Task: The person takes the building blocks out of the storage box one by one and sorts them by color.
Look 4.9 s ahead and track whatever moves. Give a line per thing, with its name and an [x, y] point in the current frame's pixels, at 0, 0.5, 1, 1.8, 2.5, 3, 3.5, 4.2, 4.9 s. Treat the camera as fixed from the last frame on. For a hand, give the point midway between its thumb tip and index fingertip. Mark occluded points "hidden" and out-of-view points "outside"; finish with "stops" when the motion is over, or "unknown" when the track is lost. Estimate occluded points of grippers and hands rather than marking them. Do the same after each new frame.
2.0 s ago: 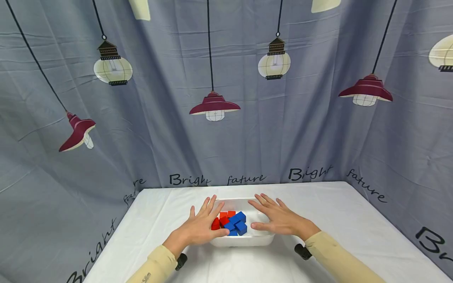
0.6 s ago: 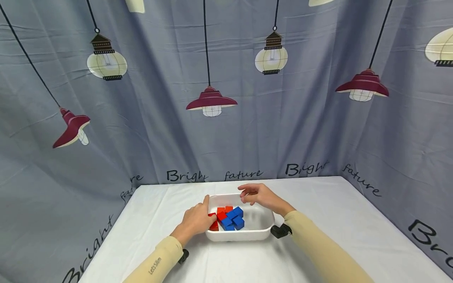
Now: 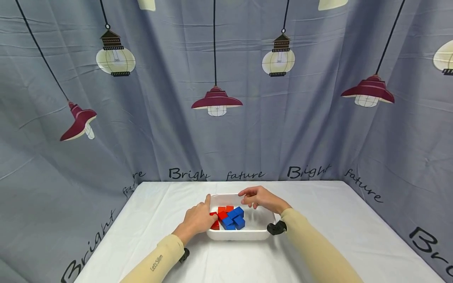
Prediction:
right hand: [246, 199] [244, 198] [242, 202] [241, 207] [244, 211] [244, 212] [244, 212] [244, 211] [243, 206]

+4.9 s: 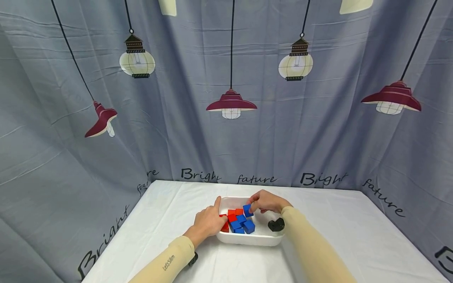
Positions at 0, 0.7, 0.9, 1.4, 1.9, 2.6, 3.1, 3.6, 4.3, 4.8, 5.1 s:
blue cube block: [248, 210] [251, 202] [256, 200] [266, 196] [276, 194] [287, 201] [291, 207] stops
right hand: [254, 210] [257, 201] [261, 199] [271, 195] [282, 192] [293, 200] [297, 206] stops

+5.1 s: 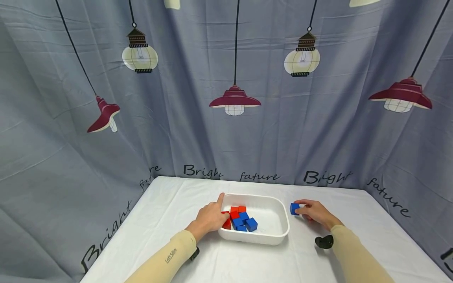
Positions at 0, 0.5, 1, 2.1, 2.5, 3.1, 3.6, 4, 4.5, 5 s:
right hand: [301, 207] [299, 200] [288, 194] [263, 199] [257, 203] [256, 213] [256, 216] [257, 221] stops

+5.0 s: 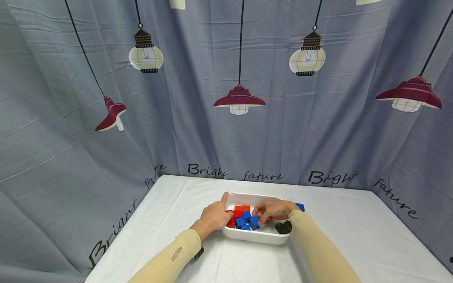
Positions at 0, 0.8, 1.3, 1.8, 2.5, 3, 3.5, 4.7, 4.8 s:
blue cube block: [255, 222] [254, 222] [254, 222] [256, 218] [258, 210] [264, 202] [272, 197] [297, 193] [298, 194]
right hand: [262, 222] [262, 221] [262, 220] [263, 217] [265, 209] [271, 202] [279, 196] [304, 192] [306, 192]

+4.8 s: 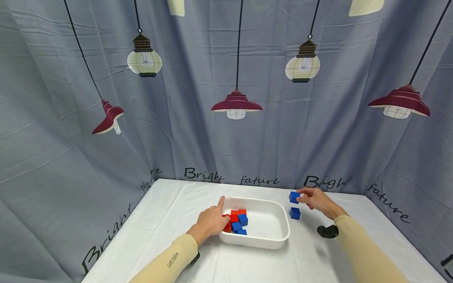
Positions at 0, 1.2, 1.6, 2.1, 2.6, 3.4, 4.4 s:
blue cube block: [294, 197] [306, 213] stops
right hand: [302, 196] [314, 211] [312, 214] [311, 214] [309, 211] [294, 202] [267, 201]

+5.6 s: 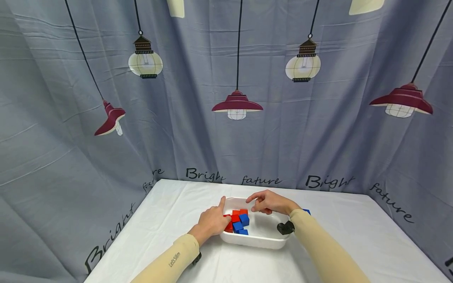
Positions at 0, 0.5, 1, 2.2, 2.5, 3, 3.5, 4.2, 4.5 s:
blue cube block: [244, 219] [244, 219] [244, 219] [245, 219] [245, 218] [252, 211] [260, 205] [276, 199] [284, 199]
right hand: [255, 206] [253, 212] [251, 214] [252, 217] [253, 215] [259, 209] [267, 202] [284, 197] [292, 196]

